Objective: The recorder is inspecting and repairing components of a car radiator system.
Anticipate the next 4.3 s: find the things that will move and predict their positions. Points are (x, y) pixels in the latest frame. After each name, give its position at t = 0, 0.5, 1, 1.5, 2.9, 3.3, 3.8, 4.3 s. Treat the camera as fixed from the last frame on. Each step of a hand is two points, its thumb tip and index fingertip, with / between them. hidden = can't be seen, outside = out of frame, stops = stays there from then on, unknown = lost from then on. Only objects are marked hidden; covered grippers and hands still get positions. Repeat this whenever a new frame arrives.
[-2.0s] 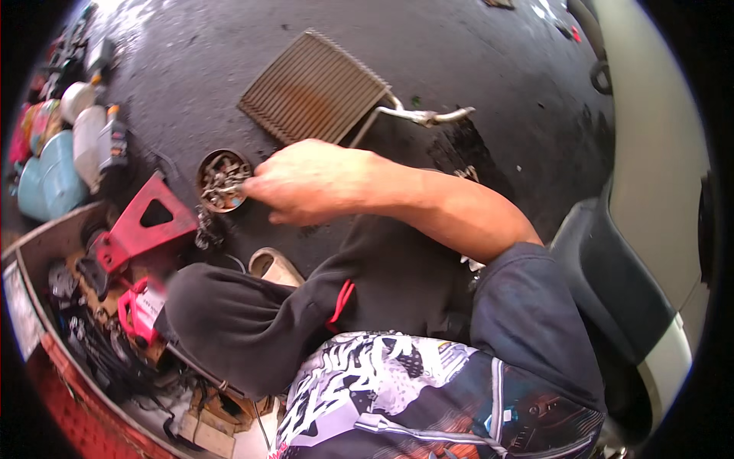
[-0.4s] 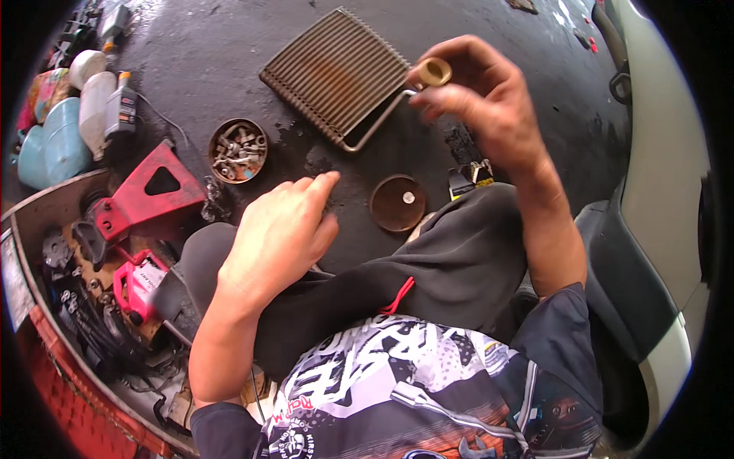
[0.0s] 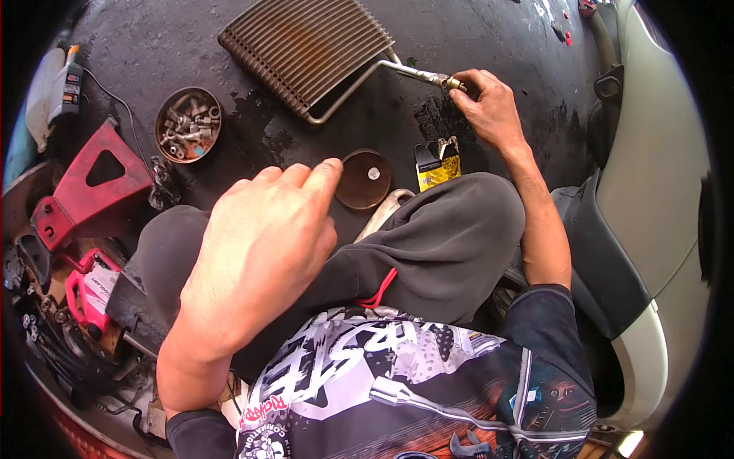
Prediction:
small brass fitting: (456, 84) (457, 87) (455, 85) (458, 97) (262, 249) (268, 235) (251, 230) (228, 213)
round brown tin lid: (362, 179) (362, 179) (362, 179) (362, 179) (364, 177) (350, 205) (337, 211) (332, 215)
left hand: (317, 223)/(325, 168) (305, 246)/(319, 184) (292, 256)/(307, 190) (302, 249)/(311, 171) (256, 260)/(262, 234) (280, 253)/(275, 229) (266, 248)/(266, 216) (236, 232)/(239, 204)
right hand: (457, 92)/(459, 81) (452, 89)/(459, 81) (452, 89)/(459, 81) (453, 103)/(460, 95) (380, 181)/(383, 150) (360, 200)/(362, 177) (321, 202)/(318, 174) (353, 215)/(343, 190)

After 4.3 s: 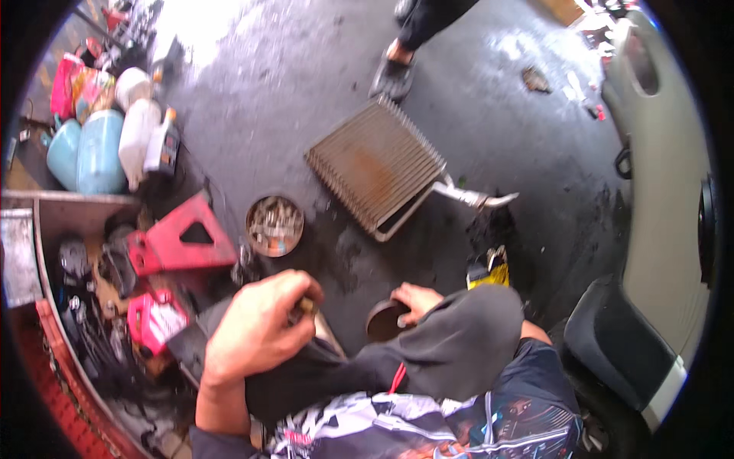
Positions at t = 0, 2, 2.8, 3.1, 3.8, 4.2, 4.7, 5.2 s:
round brown tin lid: (387, 320) (253, 226) stops
adjustable wrench: hidden (546, 10) (546, 10) (546, 10) (546, 10) (558, 36) (534, 204) (473, 258)
right hand: (405, 321)/(398, 299) (554, 101)/(489, 8) unknown

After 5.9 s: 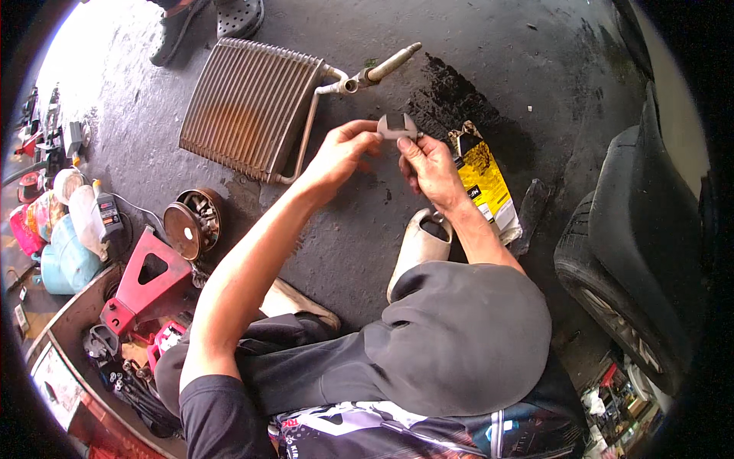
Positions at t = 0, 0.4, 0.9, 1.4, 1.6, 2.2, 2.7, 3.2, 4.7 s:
adjustable wrench: (401, 138) (400, 113) (386, 136) (398, 121) (407, 122) (410, 68) (431, 106) (437, 98) (402, 103)
left hand: (375, 134)/(384, 129) (322, 110)/(311, 78) (354, 94)/(370, 64) (359, 88)/(372, 69) (356, 87)/(374, 69) (360, 92)/(373, 71) (362, 89)/(375, 70) (359, 88)/(376, 69) (366, 96)/(370, 69)
right hand: (400, 140)/(391, 148) (397, 120)/(394, 115) (379, 111)/(379, 118) (392, 111)/(388, 108) (399, 107)/(396, 104) (415, 79)/(400, 65) (419, 93)/(410, 89) (423, 81)/(412, 77) (400, 90)/(388, 91)

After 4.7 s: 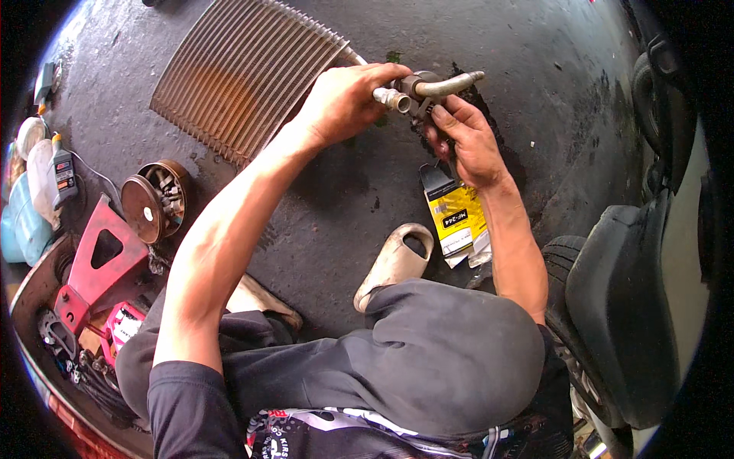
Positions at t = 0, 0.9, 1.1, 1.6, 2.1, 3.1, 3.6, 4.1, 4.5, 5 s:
adjustable wrench: (429, 120) (398, 151) (401, 151) (446, 129) (464, 121) (452, 116) (448, 117) (441, 119) (431, 134) (403, 151)
left hand: (390, 99)/(406, 71) (383, 97)/(407, 72) (379, 102)/(402, 69) (392, 127)/(372, 76) (420, 94)/(421, 50) (413, 95)/(431, 71) (423, 100)/(437, 68) (426, 98)/(428, 80) (432, 91)/(427, 77) (428, 91)/(422, 77)
right hand: (433, 107)/(418, 102) (417, 114)/(403, 121) (420, 117)/(405, 125) (444, 118)/(429, 120) (450, 107)/(432, 101) (445, 108)/(429, 107) (443, 105)/(424, 98) (442, 109)/(422, 109) (444, 103)/(417, 122) (435, 110)/(400, 130)

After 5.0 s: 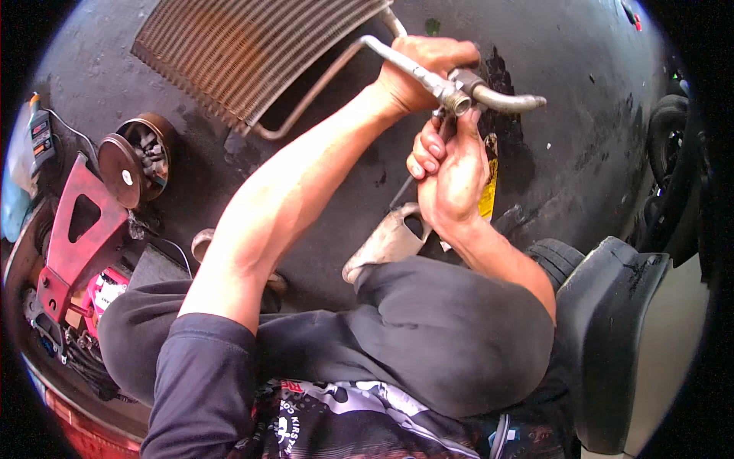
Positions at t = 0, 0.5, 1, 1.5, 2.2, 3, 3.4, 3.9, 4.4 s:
finned evaporator core with pipes: (252, 40) (258, 38) (262, 40) (241, 54) (241, 58) (242, 12) (248, 20) stops
adjustable wrench: (436, 143) (471, 127) (498, 113) (479, 118) (484, 135) (468, 126) (462, 124) stops
left hand: (472, 78)/(469, 61) (470, 77)/(472, 58) (460, 78)/(473, 56) (471, 79)/(464, 65) (474, 82)/(464, 71) (301, 56)/outside (375, 149)/(419, 118) (434, 103)/(454, 49) (365, 108)/(380, 62)
right hand: (482, 108)/(437, 118) (485, 116)/(462, 126) (490, 99)/(465, 91) (489, 101)/(461, 97) (495, 130)/(479, 165) (484, 125)/(471, 162) (476, 124)/(467, 160) stops

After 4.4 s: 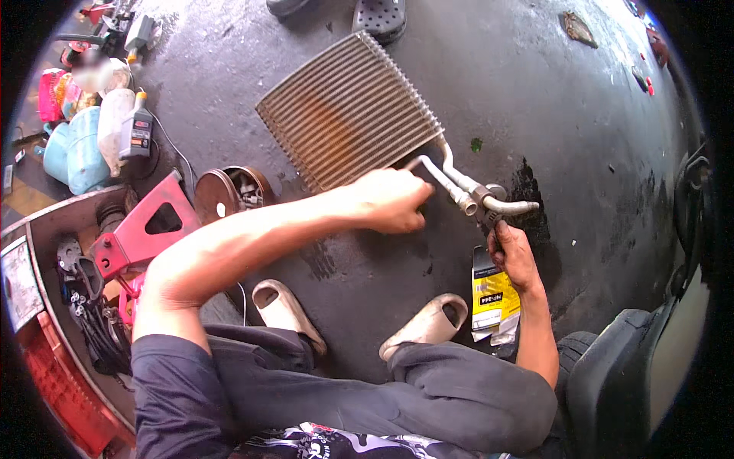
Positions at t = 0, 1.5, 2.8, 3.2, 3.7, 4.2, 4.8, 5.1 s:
finned evaporator core with pipes: (347, 112) (350, 116) (358, 139) (352, 152) stops
adjustable wrench: (490, 224) (489, 219) (490, 224) (487, 235) (480, 244) (480, 239) (513, 200) (508, 206)
left hand: (420, 204)/(433, 170) (474, 197)/(492, 168) (492, 192)/(491, 178) (499, 196)/(490, 185) (504, 189)/(490, 182) (490, 189)/(490, 176) stops
right hand: (502, 221)/(493, 250) (497, 218)/(491, 244) (498, 219)/(491, 253) (497, 227)/(479, 265) (495, 232)/(470, 262) (490, 237)/(472, 264) (512, 205)/(513, 226) (505, 210)/(492, 209)

